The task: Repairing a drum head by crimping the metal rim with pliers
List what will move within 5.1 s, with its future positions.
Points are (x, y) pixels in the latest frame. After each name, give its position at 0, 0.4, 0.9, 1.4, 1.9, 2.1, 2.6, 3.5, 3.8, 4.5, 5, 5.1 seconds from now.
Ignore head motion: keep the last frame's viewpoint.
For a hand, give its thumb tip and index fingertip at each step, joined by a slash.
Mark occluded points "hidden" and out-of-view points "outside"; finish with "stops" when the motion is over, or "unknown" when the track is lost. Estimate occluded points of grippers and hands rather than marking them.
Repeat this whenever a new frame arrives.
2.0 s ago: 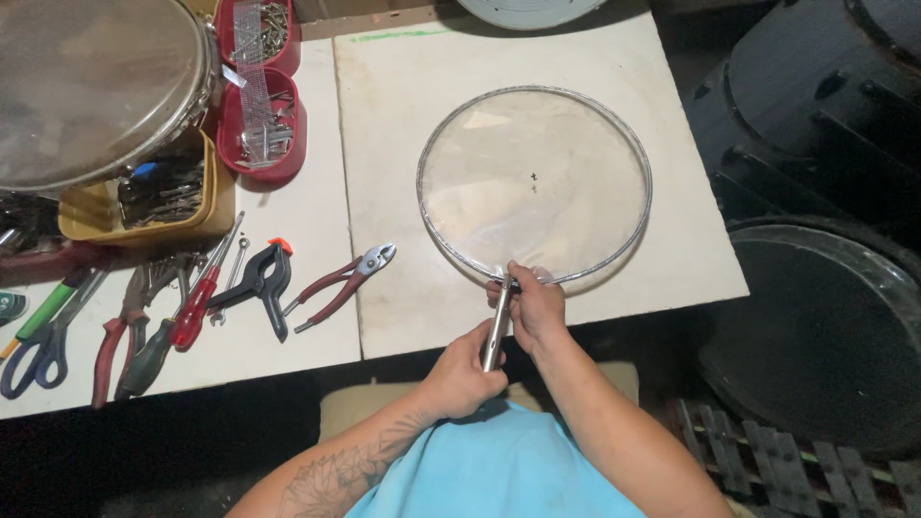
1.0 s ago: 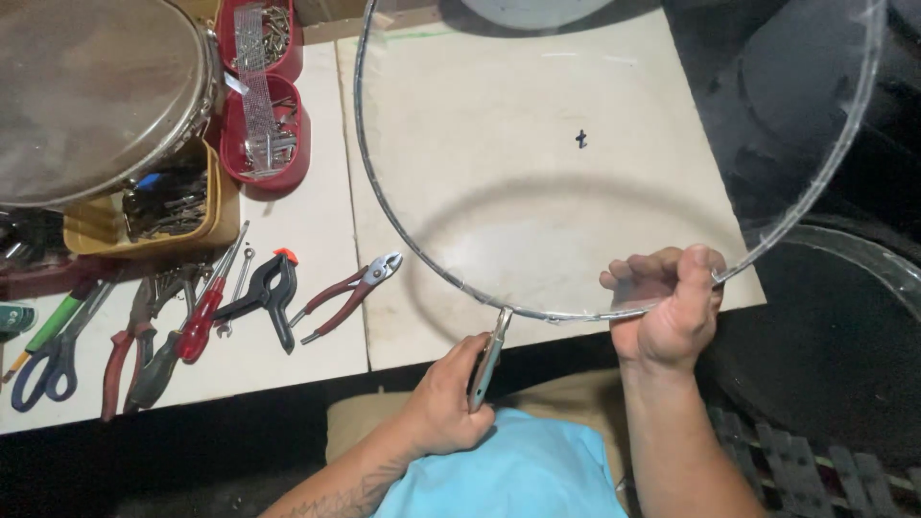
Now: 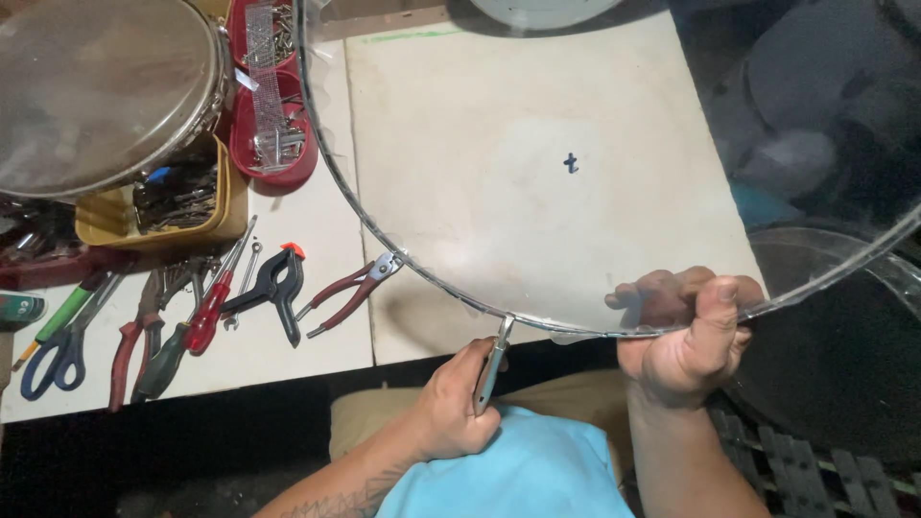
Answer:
clear drum head with metal rim: (573, 161) (554, 184) (565, 171) (566, 174) (564, 178) (564, 170) (569, 150) (541, 160) (551, 171) (543, 194) stops
silver locking pliers: (492, 367) (494, 368) (496, 369) (497, 367) (500, 372) (499, 370) (503, 361) (490, 348) (494, 347) (495, 355) stops
left hand: (480, 406)/(505, 355) (484, 410)/(506, 355) (488, 410)/(507, 351) (489, 411)/(510, 358) (491, 416)/(509, 372) (494, 413)/(509, 371) (496, 406)/(514, 366) (498, 396)/(507, 377) (499, 391)/(499, 374) (509, 419)/(517, 368) (480, 417)/(505, 368) (487, 421)/(503, 387)
right hand: (727, 282)/(707, 310) (726, 312)/(715, 318) (729, 286)/(705, 315) (735, 310)/(729, 312) (748, 306)/(748, 306) (748, 287)/(699, 312) (739, 267)/(707, 285) (560, 298)/(557, 301) (520, 287)/(526, 305) (522, 291)/(518, 307) (522, 288)/(527, 308) (522, 289)/(531, 312)

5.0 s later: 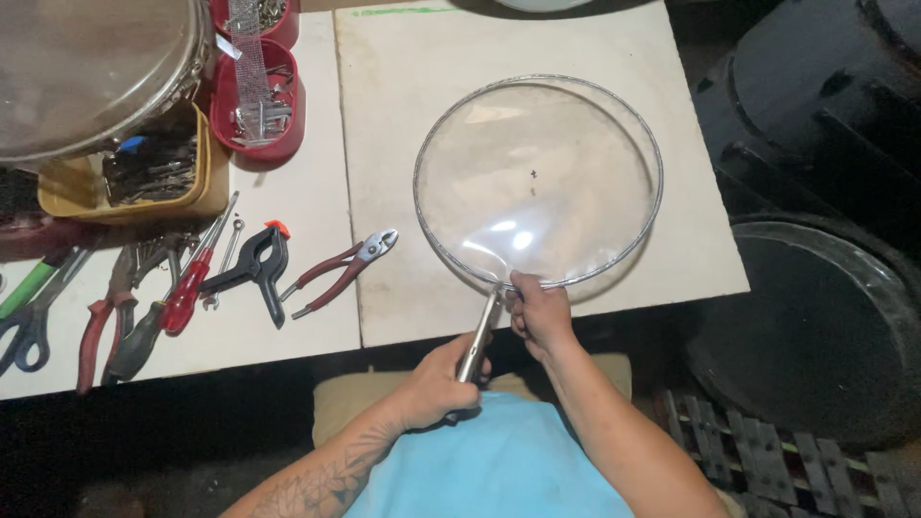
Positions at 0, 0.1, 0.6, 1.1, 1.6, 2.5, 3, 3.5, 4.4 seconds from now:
clear drum head with metal rim: (537, 177) (536, 178) (535, 175) (536, 176) (534, 176) (532, 170) (562, 125) (602, 162) (599, 167)
silver locking pliers: (479, 340) (486, 342) (480, 335) (484, 335) (486, 336) (486, 338) (488, 341) (482, 350) (478, 358)
left hand: (470, 398)/(495, 351) (477, 402)/(493, 369) (477, 392)/(487, 369) (490, 390)/(491, 372) (488, 398)/(496, 375) (488, 399)/(498, 381) (480, 399)/(488, 379) (467, 400)/(483, 346) (466, 406)/(479, 360)
right hand: (512, 272)/(517, 291) (513, 273)/(521, 295) (516, 269)/(522, 295) (514, 269)/(515, 295) (513, 271)/(516, 297) (508, 276)/(506, 297) (518, 273)/(518, 307) (916, 289)/(794, 219) (909, 218)/(838, 222)

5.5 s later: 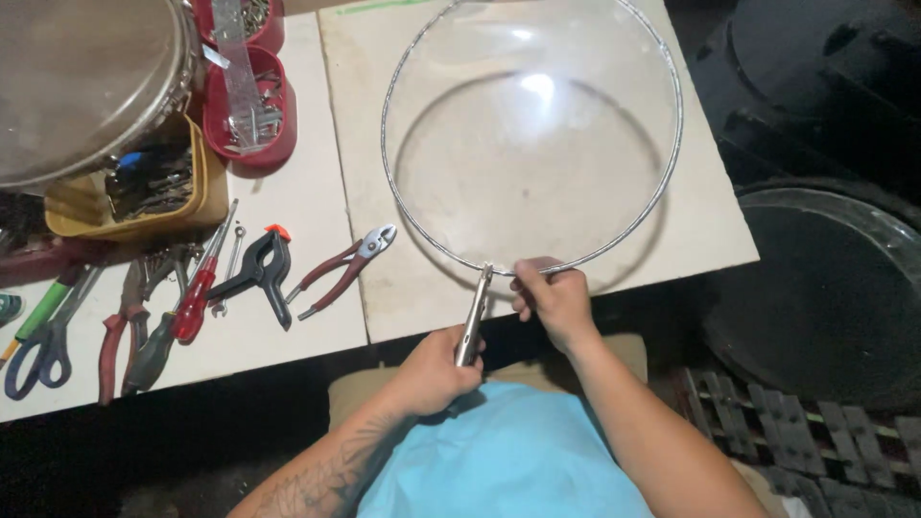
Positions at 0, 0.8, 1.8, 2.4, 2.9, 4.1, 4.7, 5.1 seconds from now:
clear drum head with metal rim: (530, 124) (522, 160) (515, 162) (579, 109) (576, 120) (533, 178) stops
silver locking pliers: (473, 319) (484, 319) (486, 321) (488, 340) (490, 340) (479, 331) stops
left hand: (476, 372)/(478, 359) (483, 376)/(492, 356) (489, 377)/(494, 362) (478, 380)/(493, 329) (475, 386)/(497, 343) (477, 385)/(481, 370) (477, 383)/(475, 371) (474, 376)/(475, 366)
right hand: (518, 264)/(519, 273) (510, 265)/(512, 277) (510, 265)/(511, 279) (519, 298)/(517, 306) (529, 280)/(522, 300) (510, 280)/(509, 290) (507, 281)/(506, 292) (505, 279)/(502, 294)

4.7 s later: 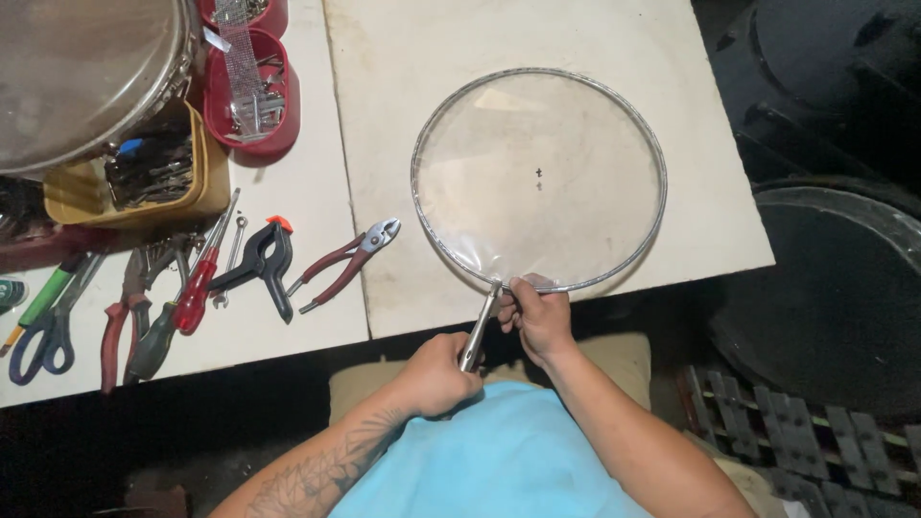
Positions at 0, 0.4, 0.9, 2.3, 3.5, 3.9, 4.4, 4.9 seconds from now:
silver locking pliers: (481, 329) (480, 327) (480, 325) (479, 321) (446, 325) (456, 327) (474, 329) (480, 332)
left hand: (477, 383)/(475, 371) (474, 376)/(476, 365) (480, 379)/(476, 374) (478, 371)/(470, 374) (451, 379)/(467, 340) (459, 386)/(476, 344) (465, 396)/(477, 364) (468, 392)/(489, 363)
right hand: (510, 279)/(509, 291) (508, 278)/(505, 292) (511, 279)/(507, 294) (509, 281)/(505, 294) (505, 277)/(534, 278) (494, 274)/(526, 280) (509, 261)/(530, 274) (512, 259)/(533, 278)

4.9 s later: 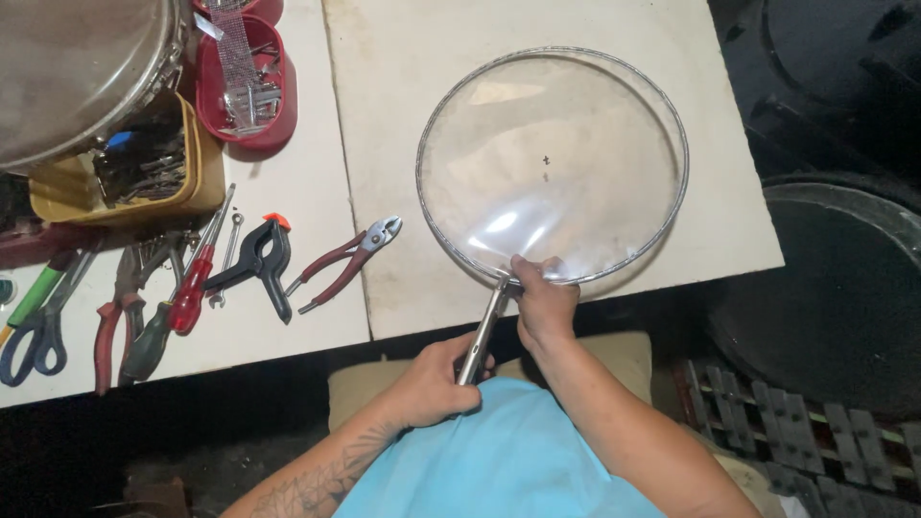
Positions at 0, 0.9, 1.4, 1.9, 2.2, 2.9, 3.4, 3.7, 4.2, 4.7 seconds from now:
clear drum head with metal rim: (550, 163) (549, 163) (551, 167) (551, 165) (549, 143) (549, 160) (545, 165) (553, 162) stops
silver locking pliers: (484, 334) (491, 333) (494, 333) (494, 332) (489, 325) (464, 321) (445, 318) (459, 328) (487, 327) (493, 327)
left hand: (471, 396)/(492, 365) (484, 397)/(490, 380) (486, 395)/(492, 383) (487, 390)/(491, 379) (486, 381)/(485, 367) (472, 380)/(477, 360) (456, 376)/(464, 346) (450, 390)/(470, 352) (472, 384)/(489, 366) (485, 386)/(495, 366)
right hand: (515, 257)/(537, 277) (514, 259)/(536, 277) (514, 260)/(524, 269) (514, 259)/(530, 268) (507, 256)/(525, 265) (523, 268)/(521, 272) (510, 280)/(527, 276) (516, 264)/(540, 277) (519, 257)/(537, 274) (520, 258)/(538, 268)

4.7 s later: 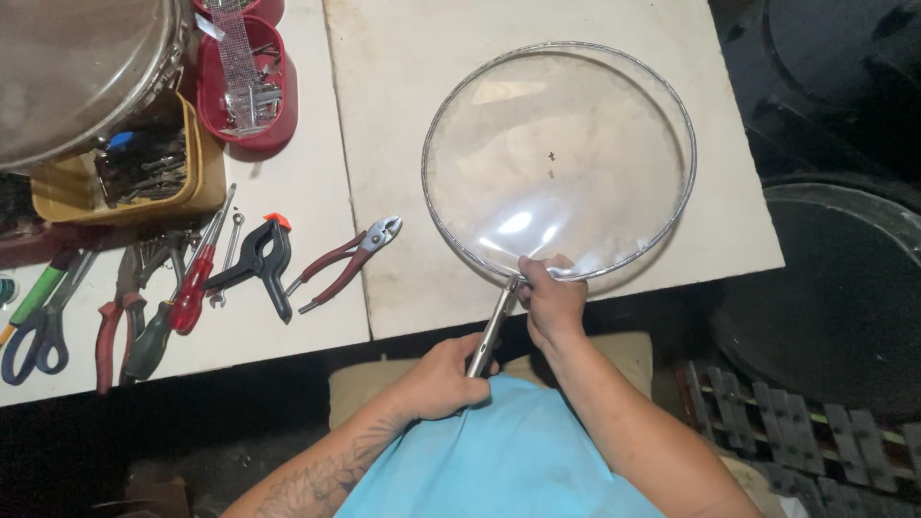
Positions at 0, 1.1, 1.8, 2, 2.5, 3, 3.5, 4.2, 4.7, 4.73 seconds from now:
clear drum head with metal rim: (555, 158) (555, 163) (557, 162) (545, 155) (613, 121) (608, 159) (590, 127) (620, 159) (660, 170) (660, 170)
silver locking pliers: (494, 328) (498, 328) (496, 326) (489, 316) (486, 336) (483, 351) (481, 348) (481, 344) (490, 346) (490, 346)
left hand: (486, 387)/(496, 367) (493, 384)/(496, 375) (498, 382)/(496, 374) (490, 372)/(486, 365) (468, 381)/(485, 328) (470, 388)/(484, 343) (468, 393)/(477, 361) (473, 379)/(474, 323) (467, 378)/(476, 334) (467, 378)/(475, 335)
right hand: (520, 259)/(539, 269) (521, 262)/(540, 271) (519, 259)/(537, 270) (530, 265)/(529, 276) (580, 304)/(574, 289) (618, 321)/(620, 299) (614, 313)/(602, 271) (578, 326)/(575, 300) (587, 321)/(588, 295) (587, 321)/(587, 295)

